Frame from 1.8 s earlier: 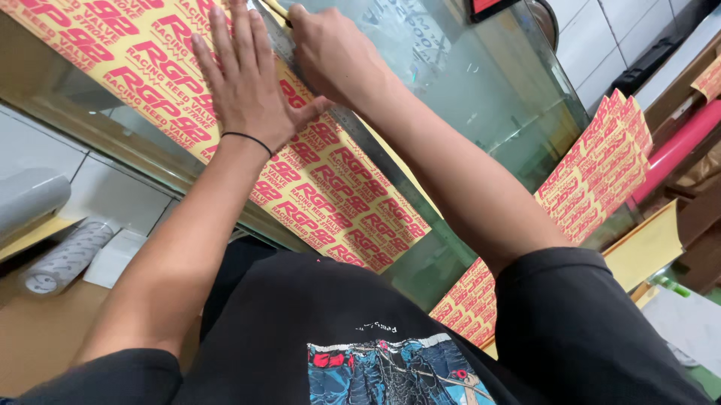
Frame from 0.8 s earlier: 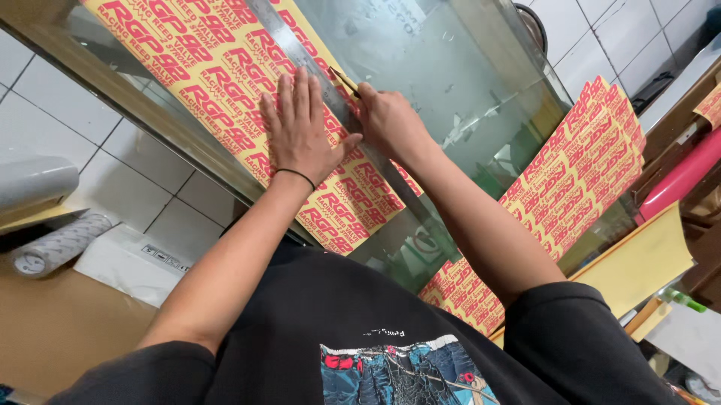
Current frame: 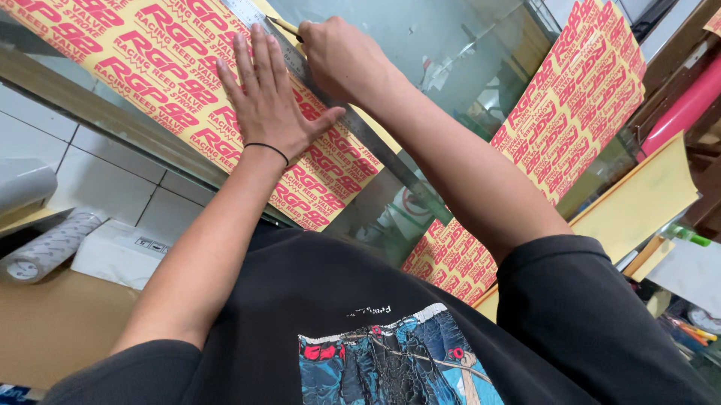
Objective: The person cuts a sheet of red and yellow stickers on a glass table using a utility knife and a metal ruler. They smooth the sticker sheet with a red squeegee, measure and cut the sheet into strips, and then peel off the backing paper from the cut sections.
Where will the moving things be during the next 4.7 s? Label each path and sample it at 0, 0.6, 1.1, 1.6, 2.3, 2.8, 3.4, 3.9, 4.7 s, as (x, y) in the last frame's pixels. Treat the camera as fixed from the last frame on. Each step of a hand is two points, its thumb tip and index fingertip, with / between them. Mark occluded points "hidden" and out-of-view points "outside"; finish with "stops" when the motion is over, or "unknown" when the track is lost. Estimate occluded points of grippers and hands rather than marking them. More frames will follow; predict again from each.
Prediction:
long metal ruler: (327, 96) (322, 98) (325, 92) (322, 96) (304, 85) (290, 72) (282, 61) (290, 71) (290, 71)
yellow utility knife: (295, 32) (298, 40) (381, 130) (432, 175) outside outside outside outside outside
thin yellow paper offcut strip: hidden hidden (295, 14) (295, 14) (295, 14) outside outside outside outside
left hand: (349, 108)/(269, 36) (343, 106)/(271, 34) (345, 105)/(269, 30) (340, 113)/(268, 38) outside (195, 5)/outside (221, 24)/outside outside outside
right hand: (313, 45)/(316, 49) (306, 58)/(315, 56) (385, 146)/(387, 138) (429, 183)/(429, 168) outside outside outside outside outside

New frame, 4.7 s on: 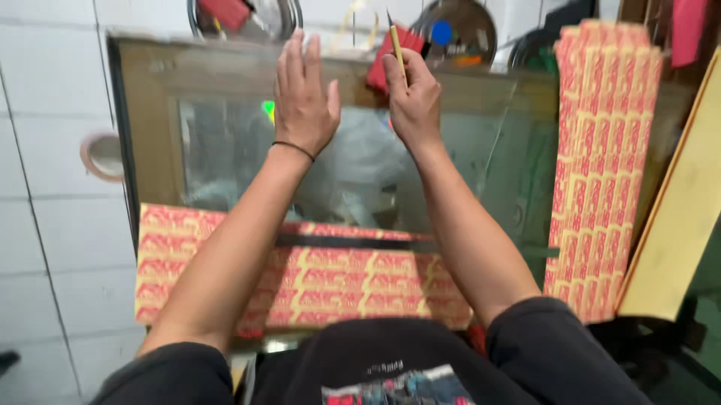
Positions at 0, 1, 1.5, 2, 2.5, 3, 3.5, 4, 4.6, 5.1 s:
red and yellow sticker sheet: (302, 276) (302, 276) (326, 228) (327, 252) (349, 255) stops
long metal ruler: (406, 244) (416, 212) (437, 151) stops
yellow utility knife: (399, 54) (468, 132) stops
red squeegee: (392, 58) (416, 96) (456, 250) (425, 208) (457, 229) (395, 273) (483, 255) (448, 227) (301, 198) (339, 268)
left hand: (335, 79)/(316, 37) (348, 223)/(326, 207) (340, 241)/(319, 212) (338, 257)/(317, 227) (347, 265)/(331, 234) (362, 253)/(348, 224) (442, 288)/(416, 239) (459, 251)/(447, 235) (311, 200)/(287, 204) (349, 276)/(329, 272)
right hand: (390, 58)/(386, 62) (418, 130)/(414, 113) (451, 261)/(467, 253) (435, 223)/(429, 208) (456, 235)/(463, 241) (395, 282)/(403, 274) (479, 278)/(493, 263) (480, 252)/(483, 239) (478, 250)/(481, 240) (404, 257)/(404, 243)

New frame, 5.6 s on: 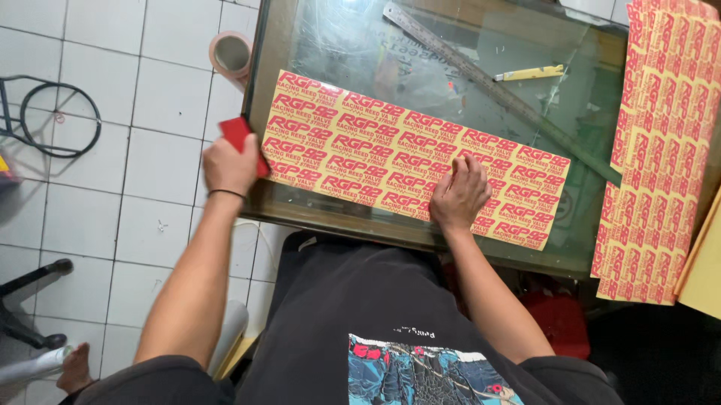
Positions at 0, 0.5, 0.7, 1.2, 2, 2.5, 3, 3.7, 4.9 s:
red squeegee: (244, 146) (357, 125) (264, 101) (339, 162) (276, 67) (565, 197) (361, 193) (300, 173) (312, 75)
left hand: (250, 137)/(237, 151) (366, 118)/(346, 131) (263, 90)/(249, 107) (346, 176)/(353, 177) (325, 199)/(307, 177) (332, 197)/(313, 173) (332, 193)/(311, 171) (308, 171)/(294, 176) (329, 69)/(306, 73)
right hand: (448, 175)/(454, 162) (448, 178)/(455, 164) (449, 178)/(455, 163) (355, 179)/(341, 153) (288, 71)/(288, 67) (565, 194)/(568, 209) (357, 200)/(369, 206) (417, 194)/(418, 177) (418, 193)/(418, 175)

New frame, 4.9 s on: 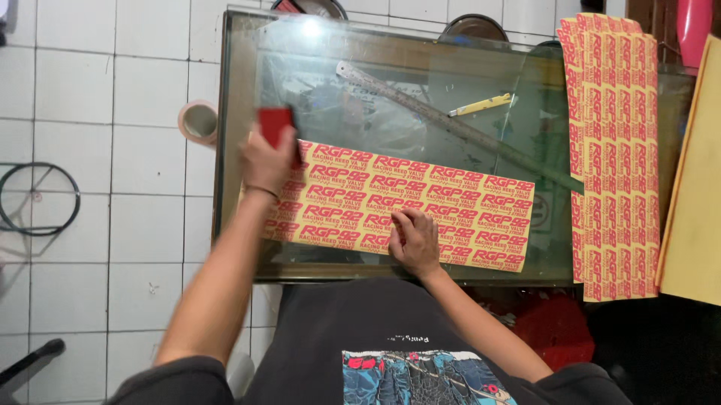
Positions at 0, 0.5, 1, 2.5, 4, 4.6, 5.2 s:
red and yellow sticker sheet: (385, 204) (385, 204) (385, 204) (385, 204) (573, 165) (603, 135) (589, 126)
red and yellow sticker sheet: hidden hidden hidden hidden outside outside (710, 198)
red squeegee: (278, 135) (224, 192) (408, 241) (439, 135) (516, 146) stops
left hand: (294, 129)/(272, 133) (230, 185)/(212, 198) (369, 232)/(364, 205) (346, 203)/(341, 186) (554, 30)/(539, 32) (628, 201)/(639, 175) (672, 212)/(666, 201)
right hand: (395, 230)/(393, 213) (392, 229)/(391, 216) (392, 229)/(401, 240) (419, 149)/(441, 119) (649, 294)/(640, 292) (677, 262)/(681, 273) (686, 218)/(676, 215)

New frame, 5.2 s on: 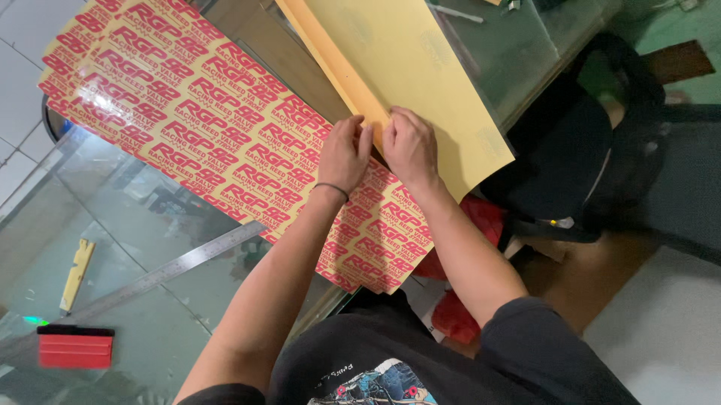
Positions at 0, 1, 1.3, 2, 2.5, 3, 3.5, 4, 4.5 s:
red and yellow sticker sheet: (400, 68) (391, 64) (389, 59) (397, 63) (391, 30) (367, 29) (366, 43) (294, 83) (175, 346)
left hand: (373, 132)/(365, 121) (371, 116)/(371, 104) (384, 126)/(375, 109) (378, 121)/(359, 96) (395, 53)/(392, 49) (356, 30)/(367, 18) (356, 4)/(360, 10) (307, 95)/(316, 100) (147, 319)/(162, 313)
right hand: (390, 121)/(387, 119) (378, 148)/(389, 117) (394, 146)/(395, 131) (446, 107)/(442, 103) (445, 93)/(443, 93) (427, 109)/(426, 103) (416, 147)/(414, 138) (414, 181)/(408, 181) (153, 292)/(158, 286)

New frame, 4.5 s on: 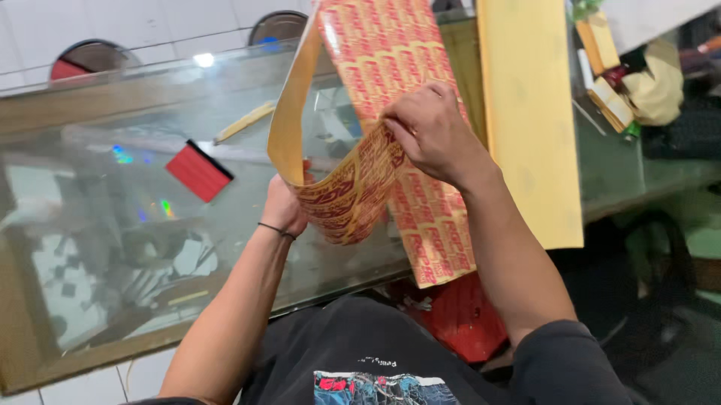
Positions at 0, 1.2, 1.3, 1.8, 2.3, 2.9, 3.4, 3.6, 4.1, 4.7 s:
red and yellow sticker sheet: (310, 186) (159, 268) stops
red squeegee: (199, 171) (199, 171) (199, 171) (203, 148) (239, 216) (236, 266) (350, 233) (251, 232) (278, 213) (73, 245)
left hand: (284, 159)/(295, 163) (140, 315)/(157, 331) (149, 319)/(159, 341) (170, 267)/(150, 246) (195, 241)/(185, 219) (196, 239)/(187, 217) (234, 252)/(226, 227) (273, 237)/(262, 219) (280, 204)/(268, 208) (64, 233)/(56, 241)
right hand: (388, 123)/(391, 123) (255, 191)/(257, 187) (250, 186)/(253, 181) (205, 166)/(207, 160) (227, 221)/(244, 209) (236, 270)/(252, 276) (342, 243)/(350, 244) (248, 282)/(246, 250) (309, 225)/(303, 207) (301, 226)/(296, 207)

